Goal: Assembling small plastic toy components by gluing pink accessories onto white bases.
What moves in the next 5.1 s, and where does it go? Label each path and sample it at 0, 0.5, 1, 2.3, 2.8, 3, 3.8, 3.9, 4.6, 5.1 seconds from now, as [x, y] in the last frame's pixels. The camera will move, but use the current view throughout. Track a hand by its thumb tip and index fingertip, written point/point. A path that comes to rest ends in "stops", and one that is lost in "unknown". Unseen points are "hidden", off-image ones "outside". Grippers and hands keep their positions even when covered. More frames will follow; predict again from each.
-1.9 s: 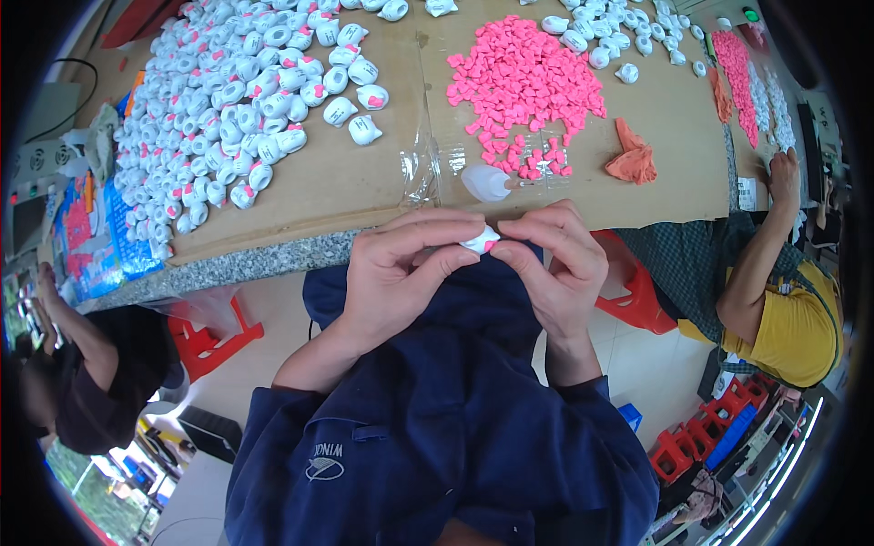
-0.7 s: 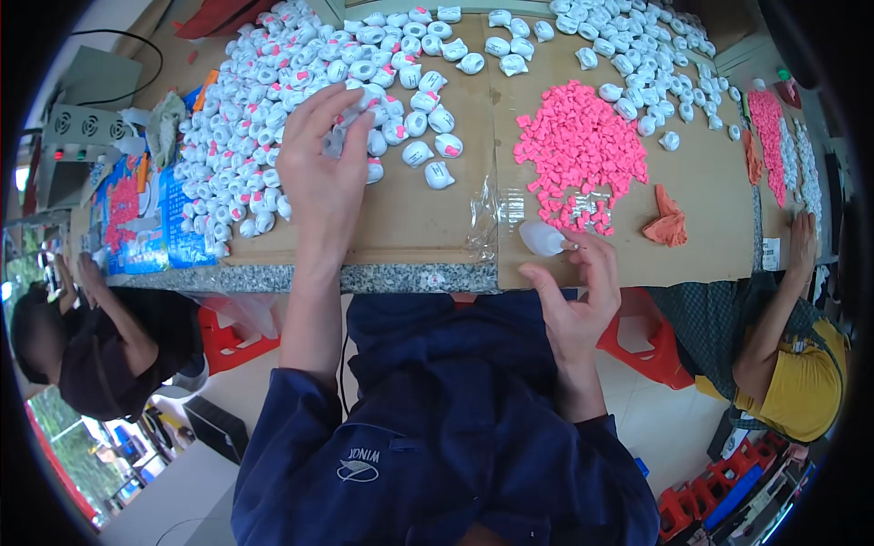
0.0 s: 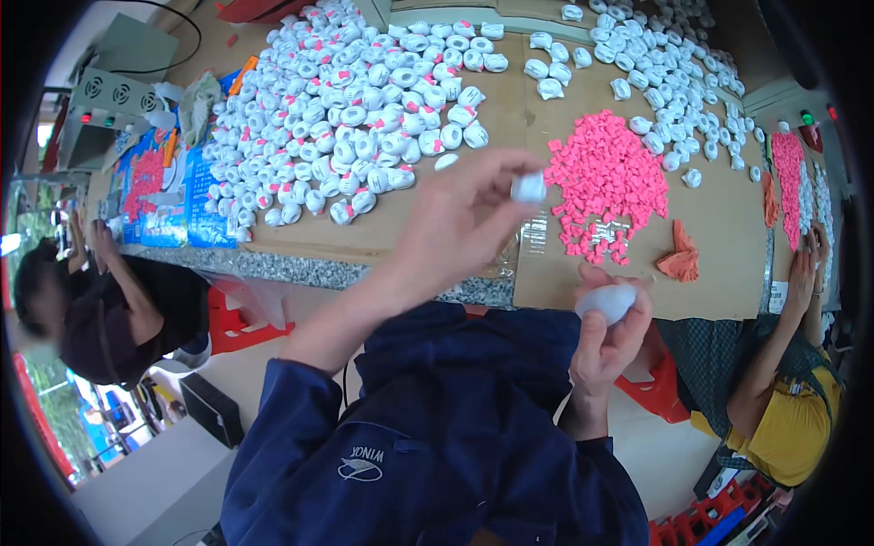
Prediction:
translucent glue bottle: [605, 302] [577, 317] [578, 315] [566, 260] [566, 260] [566, 260] [566, 260] [566, 260] [566, 260] [575, 256]
white toy base: [529, 187] [494, 254] [496, 254] [495, 278] [524, 293] [530, 295] [533, 309] [531, 307] [504, 247] hidden
small pink bow: hidden hidden hidden hidden [610, 279] [548, 297] [541, 315] [538, 313] [513, 255] hidden
left hand: [519, 199]/[529, 171] [490, 268]/[488, 202] [492, 268]/[492, 206] [490, 293]/[498, 256] [516, 311]/[525, 272] [522, 312]/[528, 277] [521, 322]/[532, 302] [521, 318]/[530, 300] [498, 263]/[506, 233] [478, 107]/[476, 72]
right hand: [587, 310]/[615, 276] [550, 327]/[576, 290] [554, 322]/[576, 288] [573, 284]/[604, 260] [611, 290]/[616, 280] [557, 307]/[564, 295] [544, 318]/[551, 305] [541, 313]/[549, 304] [567, 302]/[592, 285] [562, 269]/[584, 253]

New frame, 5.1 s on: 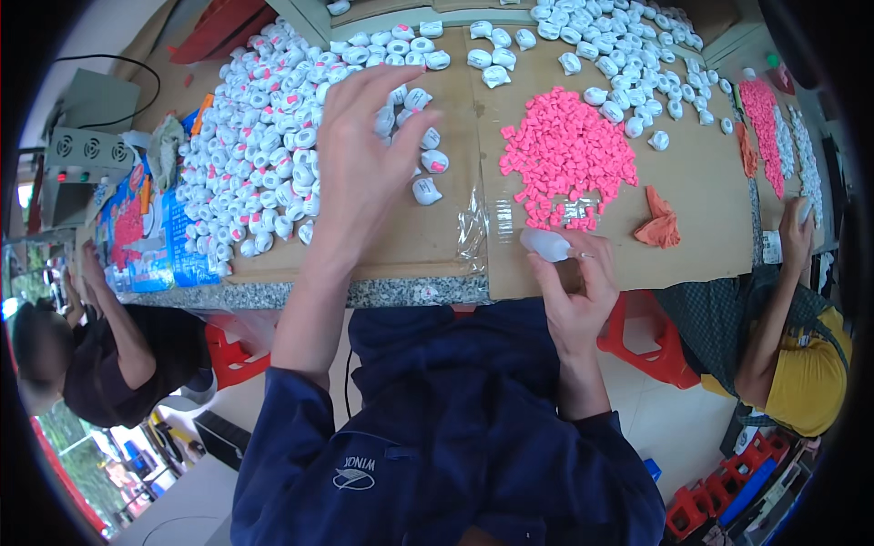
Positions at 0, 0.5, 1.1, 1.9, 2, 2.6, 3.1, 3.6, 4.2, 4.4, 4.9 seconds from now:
translucent glue bottle: [546, 244] [600, 272] [551, 307] [554, 300] [550, 300] [531, 251] stops
white toy base: [496, 76] [509, 133] [489, 181] [458, 253] [458, 253] [460, 254] [481, 280] [500, 280] [515, 304] [517, 304] [502, 301]
small pink bow: hidden hidden hidden hidden hidden hidden hidden [541, 278] [523, 308] [526, 309] hidden
left hand: [428, 110]/[420, 75] [501, 146]/[509, 120] unknown
right hand: [539, 258]/[559, 239] [580, 283]/[605, 242] [538, 318]/[555, 275] [538, 309]/[552, 269] [538, 308]/[552, 268] [531, 267]/[552, 235] [590, 249]/[595, 242] [554, 279]/[559, 275] [525, 304]/[539, 293] [524, 312]/[542, 295] [513, 309]/[529, 298]

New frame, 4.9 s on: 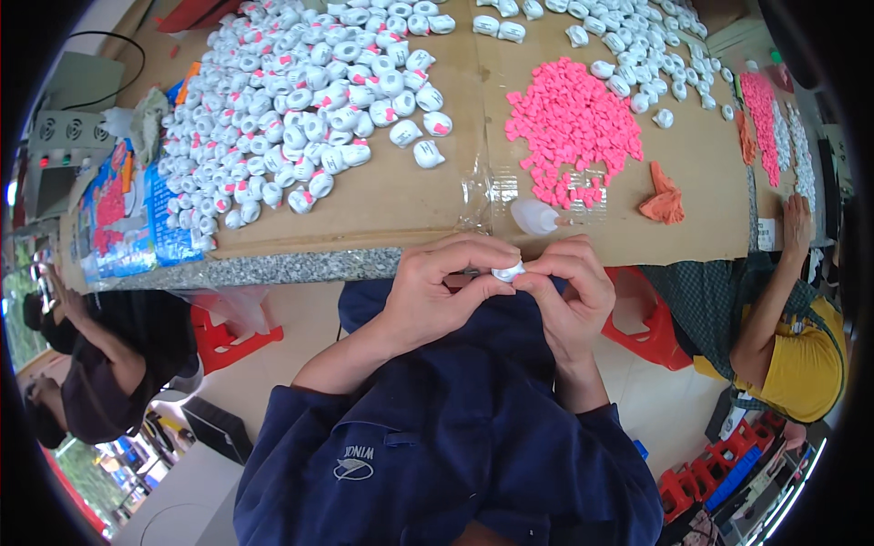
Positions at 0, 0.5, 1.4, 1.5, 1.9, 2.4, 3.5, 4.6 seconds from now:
translucent glue bottle: [535, 216] [534, 215] [582, 235] [599, 241] [601, 262] [584, 271] [594, 264] [532, 211]
white toy base: [511, 31] [511, 31] [497, 40] [509, 35] [487, 185] [486, 211] [486, 211] [476, 235]
white toy base: [486, 25] [486, 25] [491, 55] [492, 59] [463, 221] [460, 242] [459, 246] [432, 254]
left hand: [504, 283]/[511, 258] [458, 52]/[463, 26] [492, 42]/[509, 27] [503, 44]/[516, 31] [462, 168]/[494, 156] [473, 207]/[498, 189] [473, 209]/[496, 190] [470, 247]/[481, 215]
right hand: [518, 280]/[534, 268] [523, 233]/[547, 208] [562, 243]/[580, 209] [575, 249]/[593, 212] [572, 272]/[598, 226] [553, 279]/[573, 239] [570, 271]/[581, 233] [559, 238]/[586, 205]

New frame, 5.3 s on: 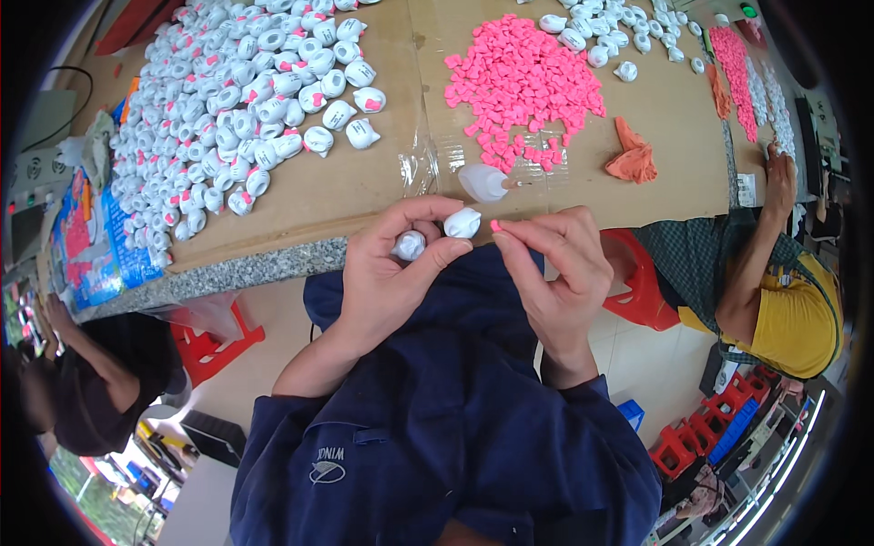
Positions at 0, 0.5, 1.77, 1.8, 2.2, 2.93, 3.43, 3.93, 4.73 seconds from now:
translucent glue bottle: [483, 182] [483, 182] [490, 182] [496, 184] [550, 244] [547, 253] [538, 254] [540, 252] [555, 237]
white toy base: [462, 222] [470, 239] [389, 136] stops
white toy base: [408, 246] [417, 254] [339, 195] [338, 199] [414, 206] [429, 204] stops
left hand: [461, 246]/[453, 210] [465, 257]/[465, 227] [386, 200]/[367, 149] [383, 209]/[362, 157] [412, 228]/[410, 178] [408, 216]/[423, 178] [416, 219]/[428, 182] unknown
right hand: [508, 236]/[514, 220] [495, 251]/[502, 233] [485, 202]/[512, 168] [489, 202]/[513, 168] [533, 258]/[556, 203] [516, 269]/[537, 223] [512, 269]/[528, 224] [512, 266]/[529, 222] [525, 252]/[544, 211]

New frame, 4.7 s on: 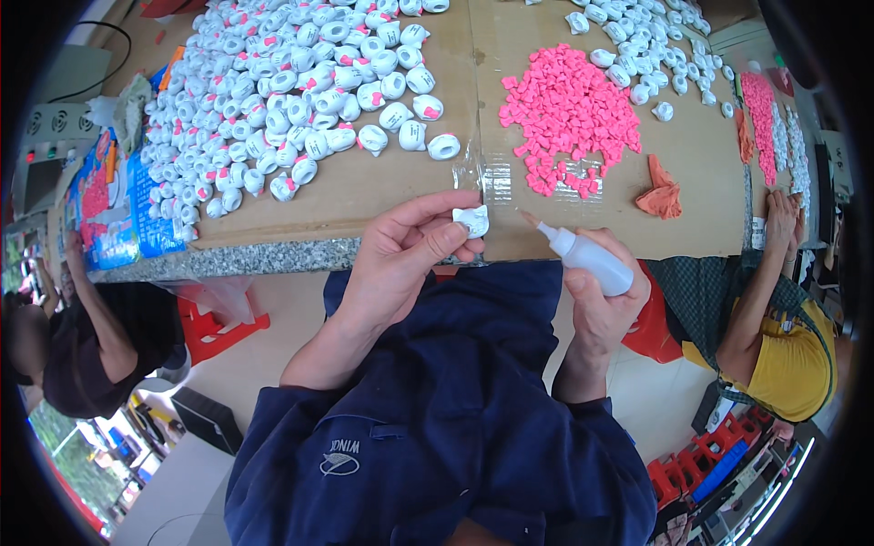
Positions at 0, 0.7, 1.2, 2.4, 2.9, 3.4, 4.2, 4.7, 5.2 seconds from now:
translucent glue bottle: [590, 261] [537, 198] [537, 198] [537, 198] [537, 198] [537, 198] [537, 198] [537, 198] [552, 214]
white toy base: [471, 221] [478, 239] [502, 246] [513, 261] [503, 247] [489, 244] hidden hidden hidden
white toy base: hidden hidden hidden hidden hidden outside outside [531, 13] [486, 208]
white toy base: hidden hidden hidden hidden hidden outside outside [497, 80] [469, 223]
white toy base: hidden hidden hidden hidden hidden outside hidden hidden [435, 205]
small pink bow: hidden [579, 193] [534, 244] [520, 265] [506, 257] [496, 253] hidden hidden hidden
left hand: [457, 232]/[471, 197] [465, 247]/[473, 213] [495, 267]/[496, 230] [495, 264]/[512, 247] [485, 254]/[503, 232] [480, 261]/[492, 232] [506, 4]/outside [534, 23]/[540, 4] [457, 188]/[483, 178]
right hand: [557, 272]/[577, 235] [602, 203]/[612, 192] [545, 254]/[548, 239] [519, 275]/[531, 257] [511, 257]/[528, 248] [504, 252]/[516, 243] [512, 215]/[547, 182] [521, 214]/[543, 188] [531, 224]/[552, 185]

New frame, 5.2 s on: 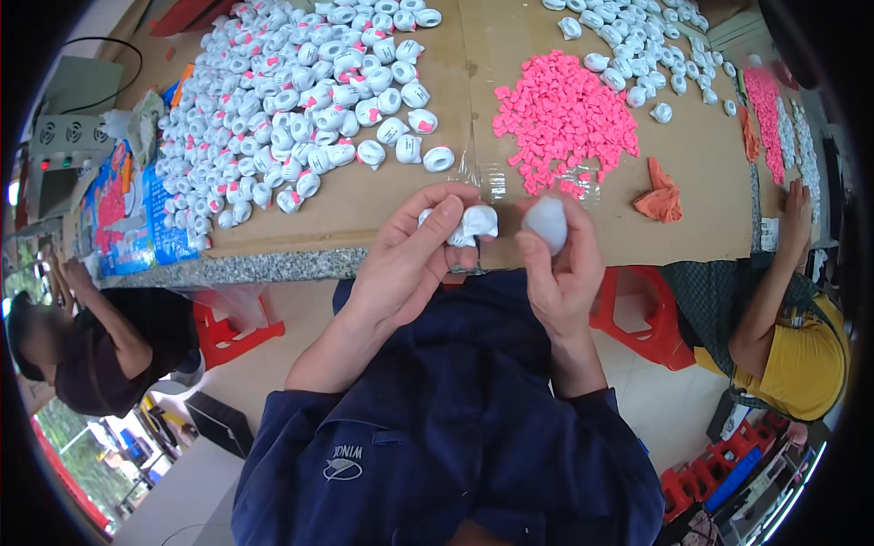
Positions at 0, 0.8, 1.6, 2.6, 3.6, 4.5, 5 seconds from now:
translucent glue bottle: [545, 224] [545, 215] [570, 261] [567, 264] [548, 291] [553, 284] [560, 237]
white toy base: [479, 220] [439, 166] [447, 179] stops
white toy base: [460, 235] [429, 178] [433, 222] [419, 180] stops
white toy base: [427, 218] hidden [411, 236] [376, 216] [442, 239] stops
left hand: [450, 201]/[477, 191] [467, 161]/[440, 135] [434, 237]/[444, 193] [393, 224]/[395, 173] [438, 255]/[442, 220] stops
right hand: [527, 234]/[547, 195] [527, 223]/[549, 186] [546, 280]/[569, 227] [548, 278]/[567, 233] [523, 305]/[541, 260] [528, 297]/[544, 257] [538, 247]/[564, 202]

